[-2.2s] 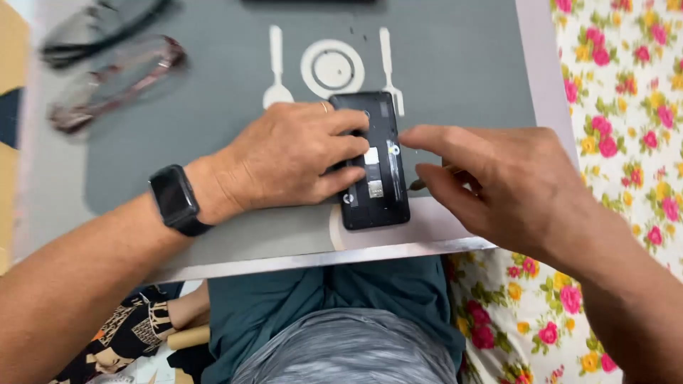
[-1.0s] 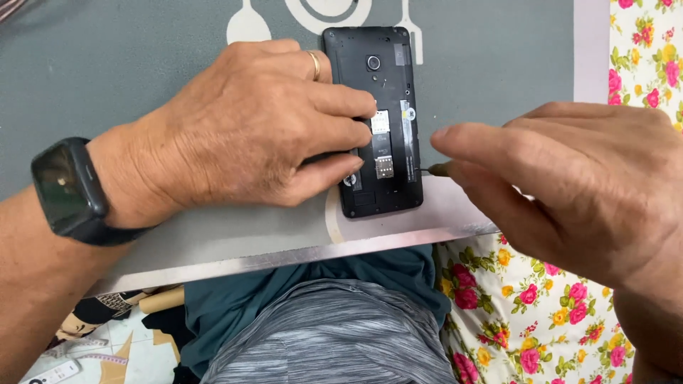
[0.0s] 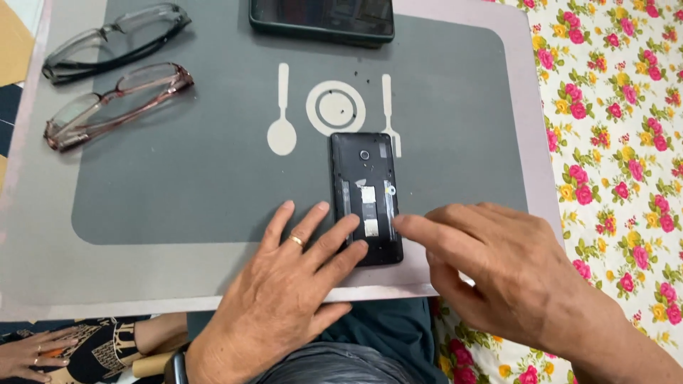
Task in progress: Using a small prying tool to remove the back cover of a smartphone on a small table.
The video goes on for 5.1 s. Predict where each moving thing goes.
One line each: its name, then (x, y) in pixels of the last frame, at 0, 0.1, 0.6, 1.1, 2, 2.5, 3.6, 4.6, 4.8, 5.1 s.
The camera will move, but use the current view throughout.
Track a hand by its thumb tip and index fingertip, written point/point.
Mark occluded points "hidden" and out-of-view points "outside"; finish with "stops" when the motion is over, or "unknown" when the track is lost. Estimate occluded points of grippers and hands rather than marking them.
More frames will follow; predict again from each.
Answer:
small gold precision screwdriver: (415, 227) (416, 226) (420, 220) (413, 231) (422, 234) (408, 221) hidden hidden hidden (453, 166)
left hand: (347, 309)/(365, 244) (347, 309)/(364, 246) (348, 309)/(364, 256) (362, 291)/(365, 258) (358, 285)/(363, 257) (358, 293)/(364, 256) (350, 311)/(367, 255) (355, 301)/(368, 252) (350, 303)/(365, 254) (351, 302)/(362, 254)
right hand: (445, 244)/(400, 226) (419, 250)/(399, 226) (424, 272)/(410, 219) (409, 275)/(405, 238) (406, 261)/(393, 233) (423, 250)/(401, 228) (431, 235)/(401, 211) (427, 239)/(402, 215) (429, 240)/(402, 215) (480, 157)/(480, 126)

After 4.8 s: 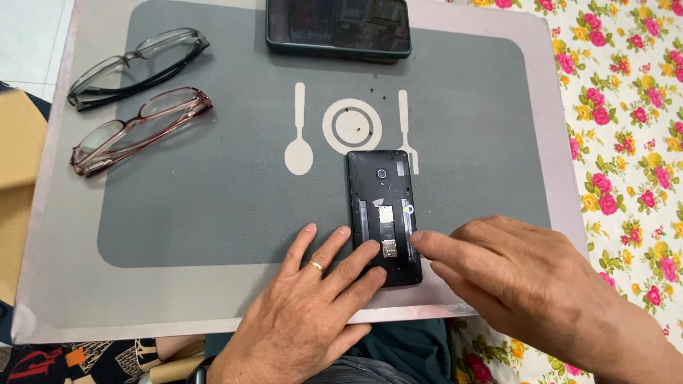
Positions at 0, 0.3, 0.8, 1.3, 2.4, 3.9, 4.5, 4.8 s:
small gold precision screwdriver: hidden (471, 187) (440, 69) (429, 66) (421, 86) (431, 102) (443, 161) (440, 164)
tiny black screw: (371, 91) (371, 91) (371, 91) (371, 91) (371, 89) (386, 95) (398, 150) (394, 157)
right hand: (447, 266)/(419, 241) (499, 178)/(500, 146) (445, 66)/(448, 59) (438, 57)/(453, 69) (419, 91)/(415, 81) (439, 111)/(435, 98) (446, 169)/(441, 152) (443, 172)/(436, 158)

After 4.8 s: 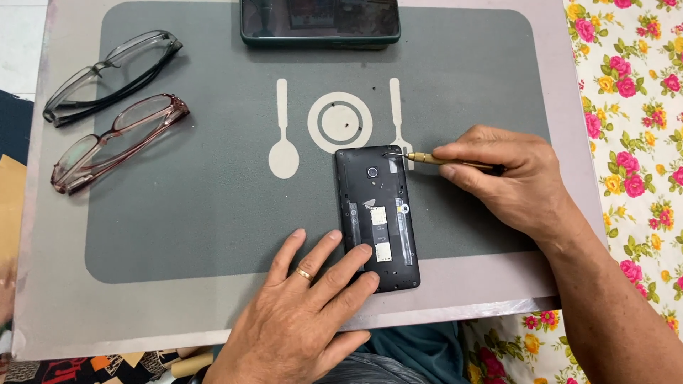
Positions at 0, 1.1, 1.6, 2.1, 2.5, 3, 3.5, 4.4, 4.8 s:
small gold precision screwdriver: (438, 159) (436, 161) (435, 163) (434, 163) (433, 162) (413, 154) (419, 123) (399, 125) (392, 126)
right hand: (441, 167)/(433, 153) (441, 165)/(431, 154) (437, 168)/(431, 152) (436, 171)/(429, 155) (433, 173)/(426, 157) (450, 144)/(487, 150) (421, 128)/(378, 100) (389, 97)/(348, 66) (385, 96)/(382, 83)

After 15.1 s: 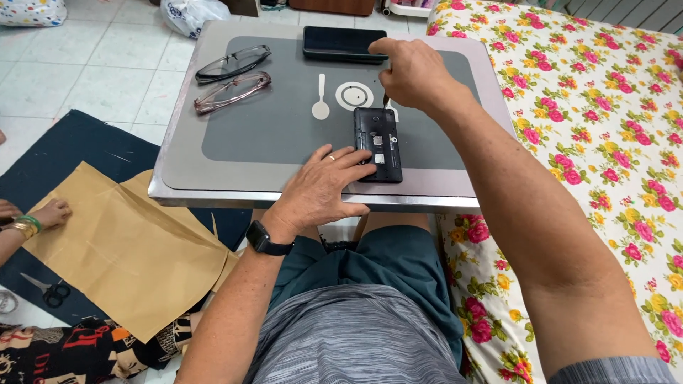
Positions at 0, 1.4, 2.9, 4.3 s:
right hand: (391, 69)/(373, 47) (382, 81)/(365, 66) (395, 78)/(383, 54) (384, 76)/(376, 56)

